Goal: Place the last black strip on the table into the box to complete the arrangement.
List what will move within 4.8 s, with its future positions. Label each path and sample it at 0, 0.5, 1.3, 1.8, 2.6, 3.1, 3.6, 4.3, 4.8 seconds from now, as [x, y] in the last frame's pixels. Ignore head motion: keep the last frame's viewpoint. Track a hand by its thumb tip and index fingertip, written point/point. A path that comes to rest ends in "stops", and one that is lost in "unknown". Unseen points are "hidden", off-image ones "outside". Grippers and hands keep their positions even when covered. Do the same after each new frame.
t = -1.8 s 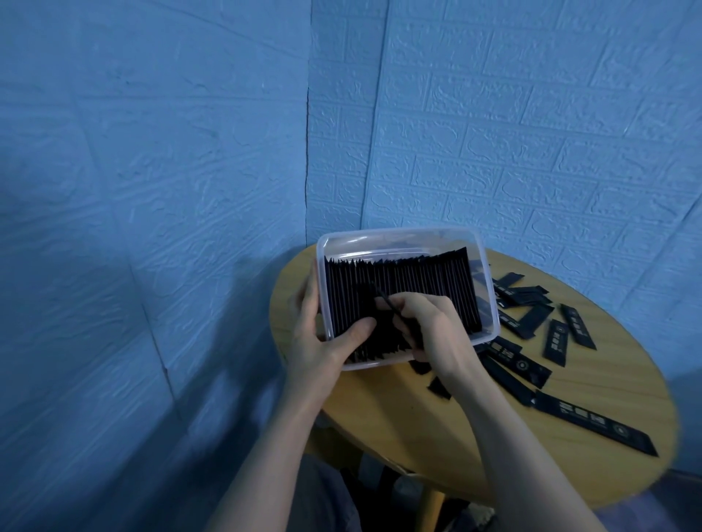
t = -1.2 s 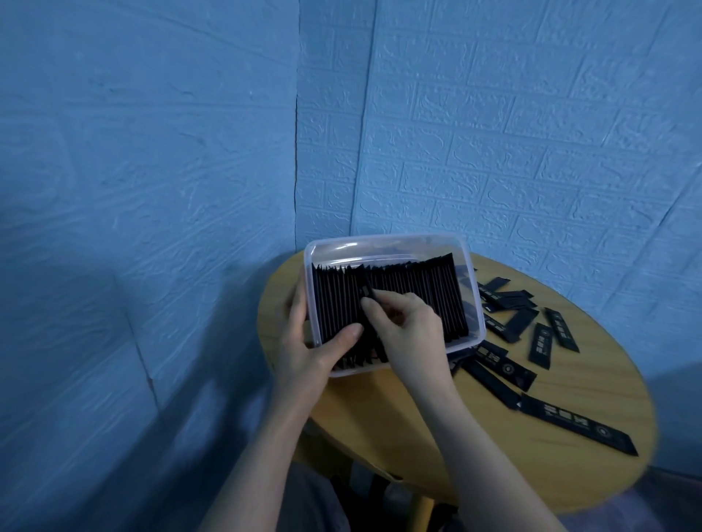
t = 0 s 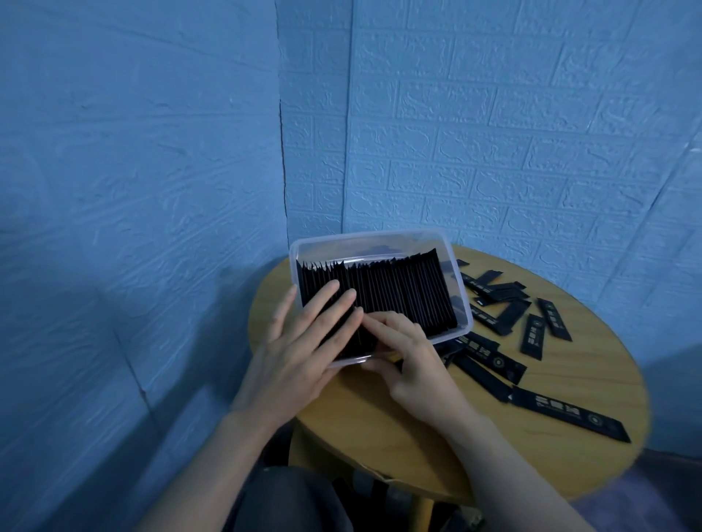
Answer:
clear plastic box of black sachets: [380, 297] [360, 296] [355, 291] [355, 292] [359, 294] [366, 296] stops
small bunch of black sachets: [513, 381] [513, 381] [526, 363] [483, 350] [416, 283] [372, 291] [395, 292] [394, 295] [397, 297]
left hand: [346, 347]/[353, 302] [337, 345]/[350, 318] [338, 343]/[347, 313] [338, 346]/[349, 314] [329, 345]/[349, 315] [338, 347]/[349, 323] [343, 348]/[358, 322] [344, 347]/[354, 322] [341, 348]/[359, 324]
right hand: [366, 359]/[351, 308] [355, 355]/[346, 312] [541, 368]/[546, 366] [468, 358]/[464, 316] [398, 282]/[398, 276] [353, 297]/[353, 307] [366, 299]/[356, 310] [366, 293]/[361, 290] [366, 303]/[358, 305]

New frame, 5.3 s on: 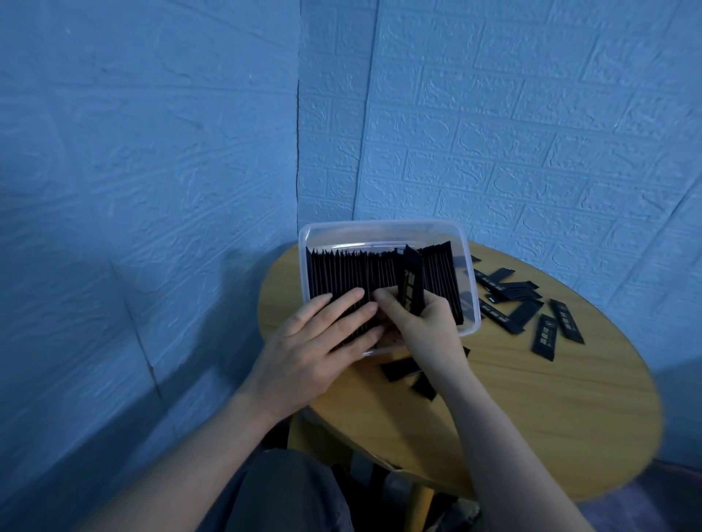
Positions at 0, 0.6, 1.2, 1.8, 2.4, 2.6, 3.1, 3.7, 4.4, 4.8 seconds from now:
small bunch of black sachets: [411, 287] [395, 289] [394, 302] [408, 302] [402, 287] [392, 291] [399, 289] [381, 295] stops
left hand: [368, 324]/[372, 307] [364, 333]/[373, 313] [353, 334]/[377, 315] [370, 335]/[385, 314] [370, 341]/[381, 322] [368, 340]/[379, 320] [367, 339]/[380, 317] [365, 341]/[379, 319] [363, 341]/[377, 314] [359, 340]/[379, 313]
right hand: [379, 294]/[373, 297] [386, 290]/[384, 288] [388, 314]/[378, 284] [393, 304]/[377, 307] [406, 286]/[397, 301] [392, 297]/[391, 308] [406, 301]/[393, 292] [390, 309]/[389, 276] [383, 314]/[382, 283] [388, 318]/[383, 286]

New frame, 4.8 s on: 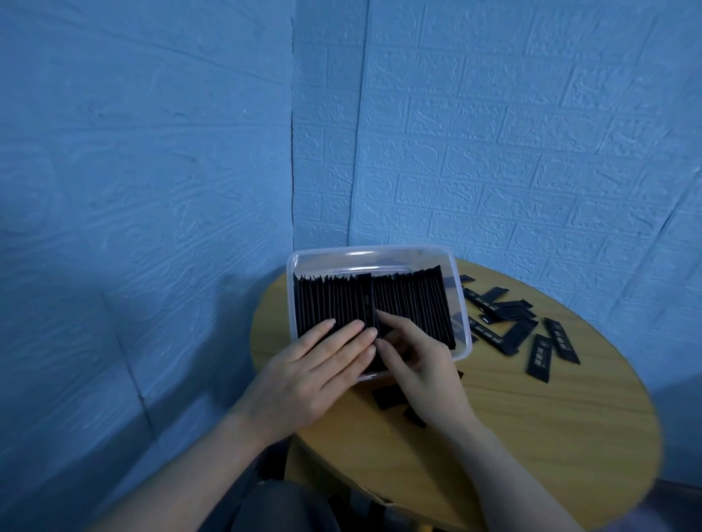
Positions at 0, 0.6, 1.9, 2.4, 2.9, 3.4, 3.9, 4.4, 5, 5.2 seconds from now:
clear plastic box of black sachets: [378, 312] [372, 310] [365, 304] stops
bunch of black sachets: [525, 330] [525, 330] [525, 330] [517, 328] [543, 376] [543, 375] [545, 378] [567, 371] [542, 364] [545, 342]
right hand: [377, 343]/[372, 311] [361, 381]/[369, 316] [483, 319]/[484, 296] [469, 318]/[501, 294] [502, 357]/[514, 329] [520, 383]/[557, 344] [520, 372]/[541, 364] [552, 361]/[548, 361] [520, 369]/[535, 337] [516, 343]/[521, 333]

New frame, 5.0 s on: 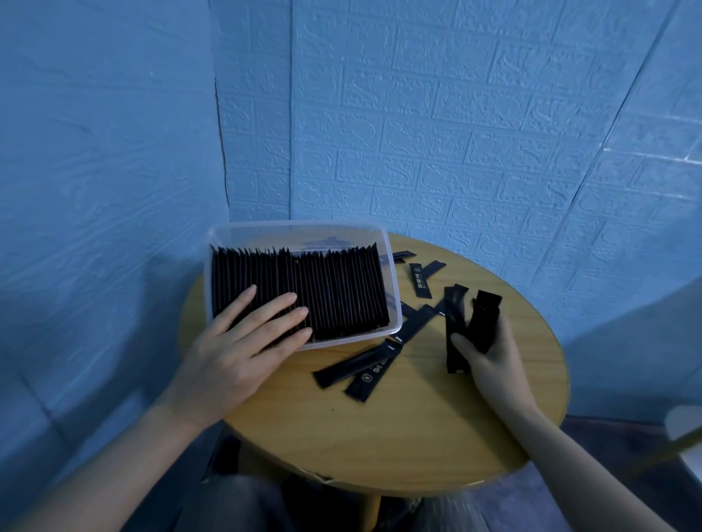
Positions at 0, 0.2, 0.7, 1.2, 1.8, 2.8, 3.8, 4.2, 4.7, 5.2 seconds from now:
bunch of black sachets: [473, 329] [473, 309] [321, 289] [338, 286] [342, 287] [358, 294] [337, 282] [333, 286] [322, 292] [311, 290]
left hand: [283, 343]/[304, 324] [285, 342]/[306, 327] [288, 341]/[306, 326] [287, 343]/[312, 322] [286, 340]/[316, 320] [303, 336]/[317, 291] [300, 341]/[317, 311] [301, 340]/[320, 317] [303, 339]/[320, 319] [300, 339]/[319, 307]
right hand: [454, 336]/[466, 305] [448, 312]/[452, 303] [307, 292]/[307, 285] [314, 290]/[309, 288] [319, 288]/[305, 294] [327, 296]/[323, 278] [331, 291]/[330, 273] [332, 289]/[338, 268] [331, 295]/[329, 274] [318, 342]/[319, 279]

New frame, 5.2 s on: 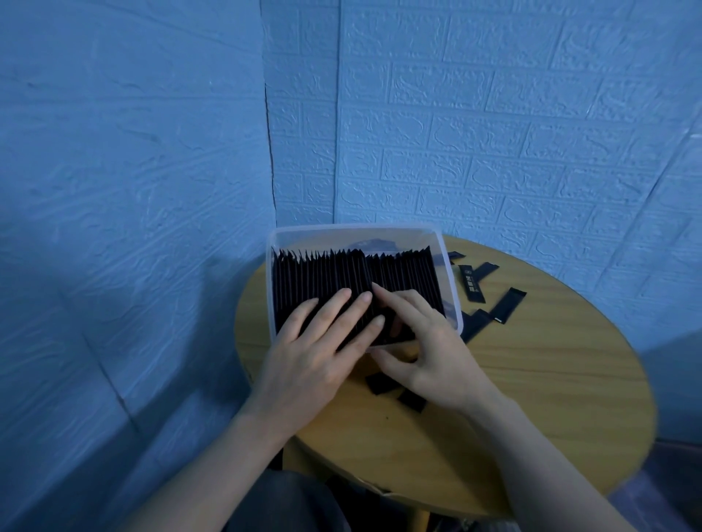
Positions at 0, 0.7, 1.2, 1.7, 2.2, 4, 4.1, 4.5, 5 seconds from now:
clear plastic box of black sachets: [363, 286] [361, 287] [360, 287] [353, 291] [316, 294] [313, 272] stops
bunch of black sachets: [366, 293] [369, 293] [365, 294] [360, 294] [327, 294] hidden hidden hidden hidden
thick stack of black sachets: [403, 386] [403, 386] [403, 386] [403, 386] [403, 386] hidden [424, 406] [497, 353] [486, 298]
left hand: [352, 342]/[373, 310] [350, 337]/[376, 314] [353, 280]/[346, 250] [357, 259]/[365, 256] [329, 263]/[324, 260] [325, 255]/[313, 253] stops
right hand: [373, 347]/[372, 281] [386, 348]/[378, 305] [389, 344]/[373, 307] [390, 342]/[368, 305] [373, 336]/[339, 299] unknown

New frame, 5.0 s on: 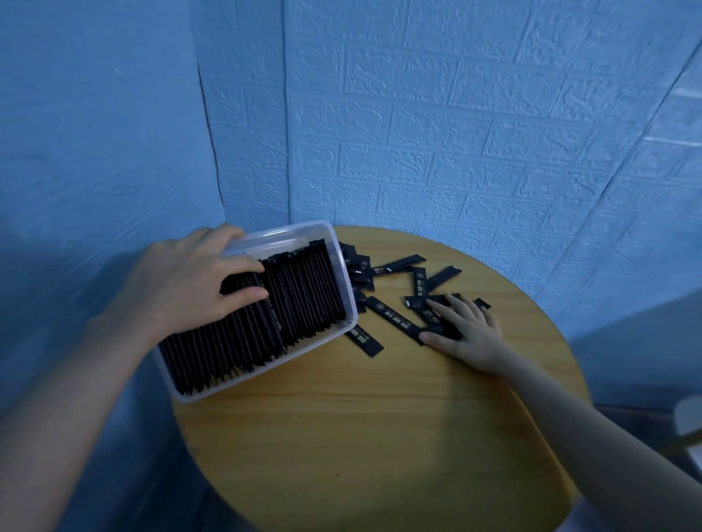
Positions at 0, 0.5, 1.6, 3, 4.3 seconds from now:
clear plastic box of black sachets: [258, 309] [246, 322] [251, 307] stops
thick stack of black sachets: [444, 317] [435, 345] [435, 339] [426, 352] [444, 346]
right hand: [427, 333]/[427, 297] [426, 361]/[425, 323] [356, 330]/[392, 300] [428, 373]/[418, 321] [415, 334]/[439, 302]

